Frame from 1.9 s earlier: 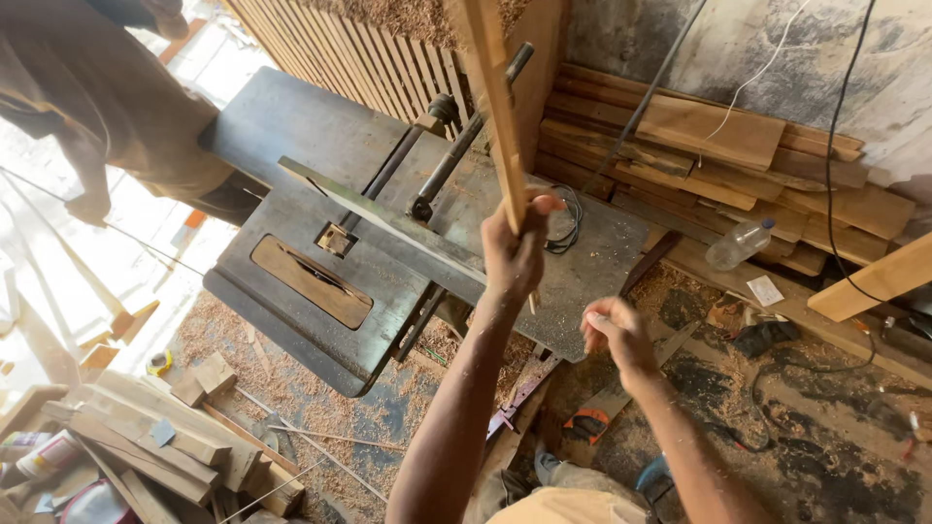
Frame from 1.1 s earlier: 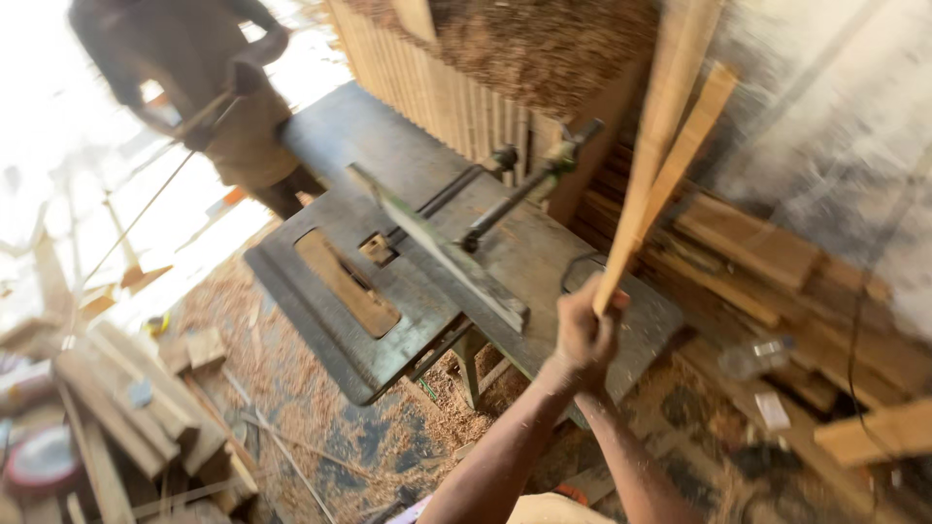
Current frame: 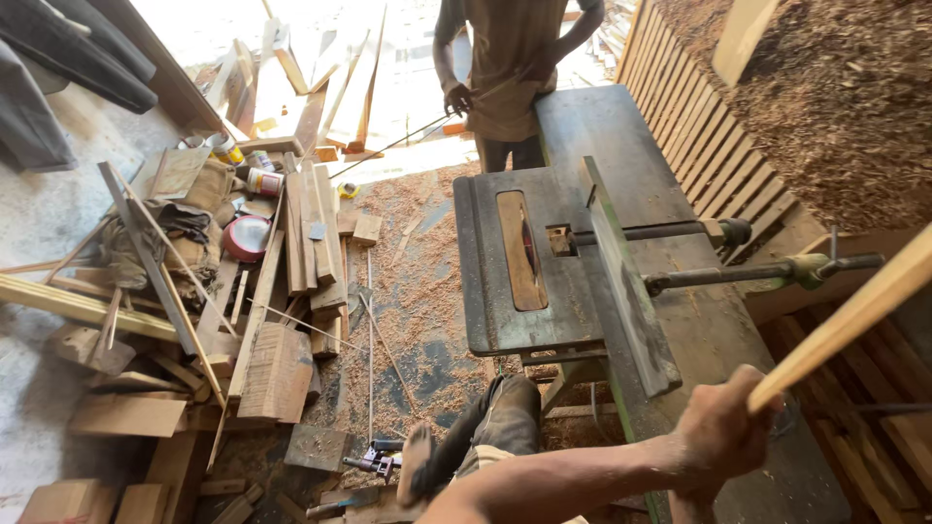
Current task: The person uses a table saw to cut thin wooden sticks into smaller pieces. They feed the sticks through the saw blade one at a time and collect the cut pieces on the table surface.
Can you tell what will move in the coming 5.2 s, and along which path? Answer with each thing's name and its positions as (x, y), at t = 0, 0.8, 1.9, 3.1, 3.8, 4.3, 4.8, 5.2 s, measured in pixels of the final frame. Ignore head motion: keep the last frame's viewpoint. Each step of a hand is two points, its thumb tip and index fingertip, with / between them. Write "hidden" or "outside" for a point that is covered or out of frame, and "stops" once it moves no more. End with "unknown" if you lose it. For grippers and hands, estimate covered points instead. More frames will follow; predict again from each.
bundle of long thin wooden sticks: (845, 320) (339, 316) (392, 243) (364, 303) (568, 185) (661, 215) (669, 191) (382, 176)
single long thin wooden stick: hidden (496, 100) (456, 179) hidden hidden hidden hidden hidden
left hand: (773, 399)/(761, 398) (393, 327)/(386, 327) (425, 184)/(430, 188) (320, 332)/(305, 347) (489, 204)/(486, 166) (594, 276)/(573, 288) (600, 265)/(578, 285) (456, 223)/(447, 245)
right hand: (697, 418)/(682, 415) (422, 336)/(427, 344) (426, 244)/(428, 249) (370, 286)/(376, 270) (503, 288)/(506, 309) (547, 282)/(553, 278) (567, 275)/(562, 278) (511, 314)/(521, 327)

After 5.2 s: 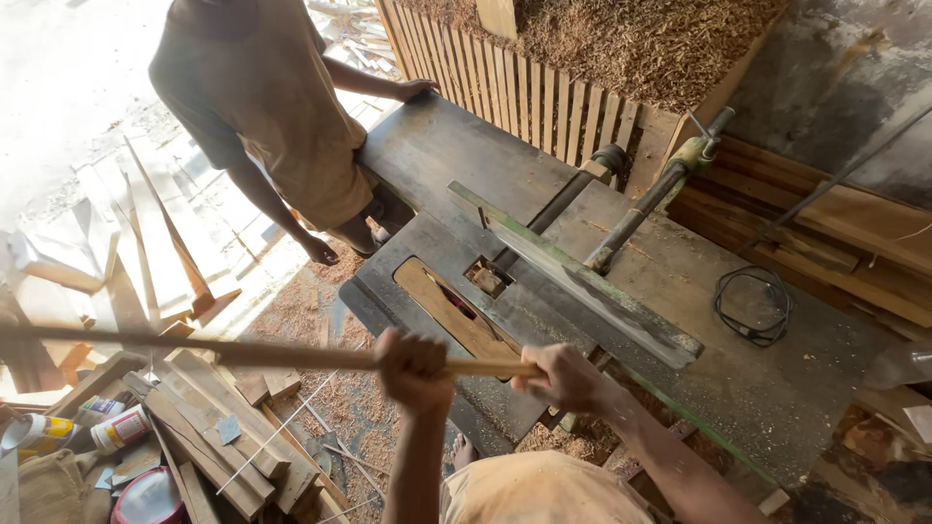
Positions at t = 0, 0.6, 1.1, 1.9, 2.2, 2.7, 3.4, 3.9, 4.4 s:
bundle of long thin wooden sticks: (277, 354) (407, 521) (396, 504) (406, 476) (417, 463) (413, 470) (395, 461) (391, 456) (386, 451)
left hand: (397, 339)/(405, 367) (487, 489)/(492, 496) (485, 458)/(463, 458) (505, 410)/(510, 379) (506, 411)/(508, 379) (509, 404)/(508, 376) (489, 385)/(482, 362) (479, 380)/(477, 355) (479, 374)/(474, 350)
right hand: (513, 377)/(529, 380) (584, 451)/(605, 435) (551, 398)/(570, 378) (550, 389)/(562, 371) (570, 358)/(550, 333) (574, 359)/(564, 347) (543, 334)/(530, 326) (538, 320)/(522, 316) (533, 318)/(520, 317)

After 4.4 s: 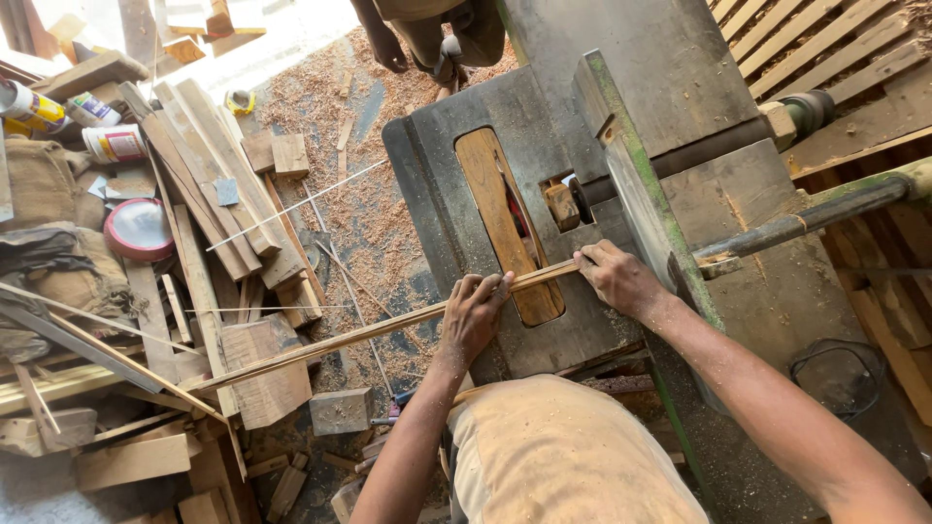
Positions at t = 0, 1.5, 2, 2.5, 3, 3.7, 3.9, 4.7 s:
bundle of long thin wooden sticks: (382, 327) (383, 312) (379, 314) (365, 321) (393, 346) (431, 341) (439, 333) (432, 345)
bunch of short wooden pieces: hidden hidden hidden (568, 276) (723, 335) (768, 429) stops
left hand: (505, 296)/(512, 272) (497, 280)/(504, 255) (494, 274)/(500, 248) (493, 292)/(500, 269) (499, 322)/(510, 300) (507, 324)/(514, 303) (500, 318)/(507, 298) (511, 325)/(523, 306)
right hand: (589, 262)/(575, 253) (584, 247)/(568, 233) (584, 242)/(569, 228) (598, 281)/(593, 267) (725, 369)/(736, 362) (782, 474)/(791, 467) outside unknown

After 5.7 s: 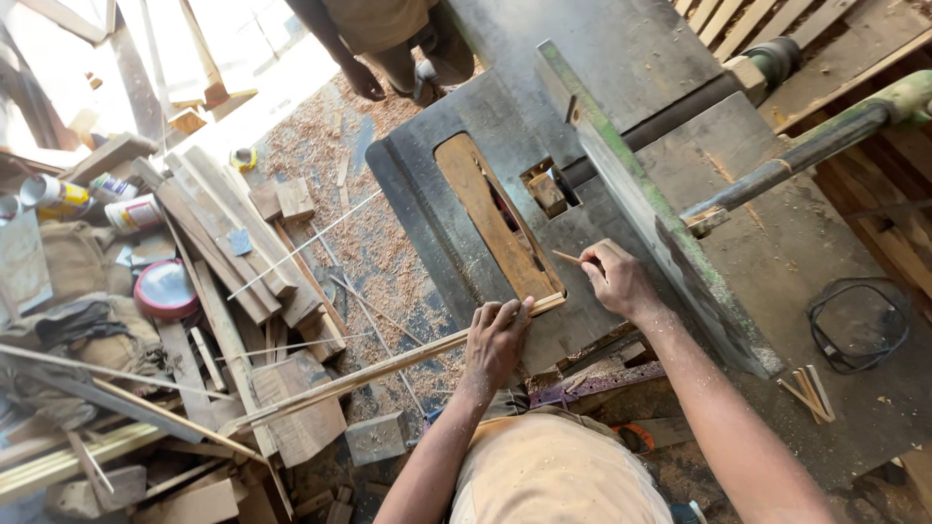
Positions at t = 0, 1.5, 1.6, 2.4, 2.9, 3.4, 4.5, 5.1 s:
bundle of long thin wooden sticks: (400, 361) (395, 362) (397, 361) (444, 353) (403, 367) (418, 362) stops
single short wooden piece: (569, 258) (557, 245) (574, 266) (837, 414) (833, 403) stops
left hand: (526, 323)/(530, 297) (519, 321)/(527, 295) (520, 321)/(527, 295) (528, 320)/(533, 298) (524, 320)/(534, 294) (540, 316)/(551, 293) (545, 315)/(549, 299) (560, 305)/(556, 300)
right hand: (585, 262)/(586, 259) (569, 249)/(570, 244) (587, 272)/(589, 268) (844, 431)/(856, 429) (623, 325)/(620, 312) (582, 301)/(577, 284) (588, 289)/(579, 277) (591, 292)/(581, 279)

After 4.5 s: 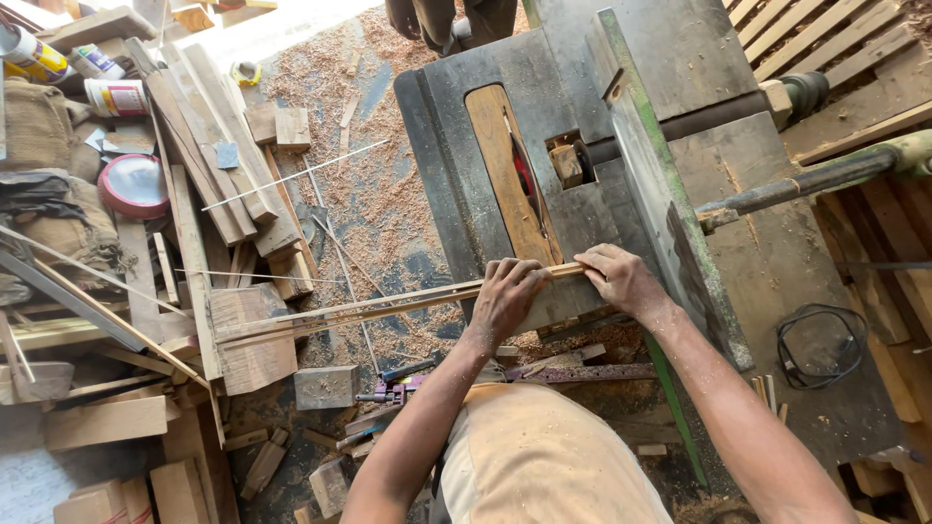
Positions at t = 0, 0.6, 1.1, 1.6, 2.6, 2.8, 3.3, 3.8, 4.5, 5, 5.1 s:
bundle of long thin wooden sticks: (400, 303) (403, 303) (404, 302) (401, 305) (405, 280) (404, 273) (403, 270) (405, 268) (401, 264) (397, 256) (382, 261)
left hand: (538, 285)/(547, 270) (556, 278)/(553, 273) (553, 280)/(547, 269) (530, 286)/(527, 271) (531, 244)/(525, 234) (529, 240)/(525, 228) (526, 239)/(521, 229) (525, 239)/(519, 230) (520, 231)/(515, 222) stops
right hand: (585, 270)/(579, 256) (586, 274)/(580, 259) (582, 270)/(577, 262) (585, 273)/(580, 262) (583, 228)/(578, 221) (581, 225)/(577, 215) (572, 224)/(569, 220) (570, 224)/(569, 219) (565, 212)/(563, 213) (565, 207)/(565, 209) (570, 214)/(570, 220)

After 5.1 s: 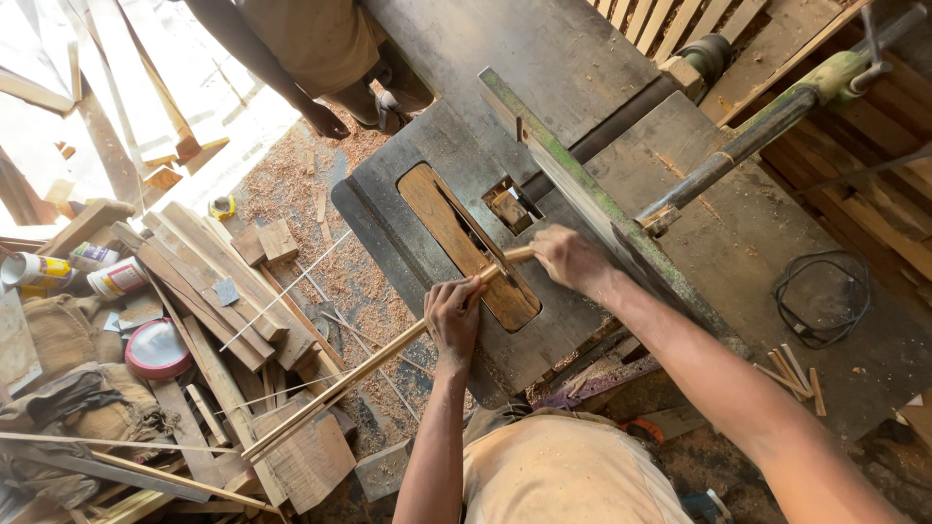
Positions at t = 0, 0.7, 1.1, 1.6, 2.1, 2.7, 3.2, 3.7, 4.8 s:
bundle of long thin wooden sticks: (373, 362) (390, 392) (437, 378) (429, 384) (417, 388) (410, 390) (421, 375) (410, 356) (404, 348)
bunch of short wooden pieces: (520, 255) (579, 310) (854, 390) (838, 381) stops
left hand: (484, 287)/(478, 280) (513, 328)/(508, 319) (528, 330)/(522, 321) (538, 326)/(531, 318) (544, 324)/(537, 317) (519, 337)/(515, 325) (505, 318)/(497, 307) (493, 301)/(485, 291) (486, 290)/(479, 280)
right hand: (533, 248)/(536, 253) (592, 329)/(594, 322) (844, 405)/(859, 400) (785, 409)/(789, 406) (566, 317)/(559, 299) (557, 311)/(549, 303) (554, 278)/(544, 270) (542, 264)/(533, 255) (526, 252)/(525, 248)

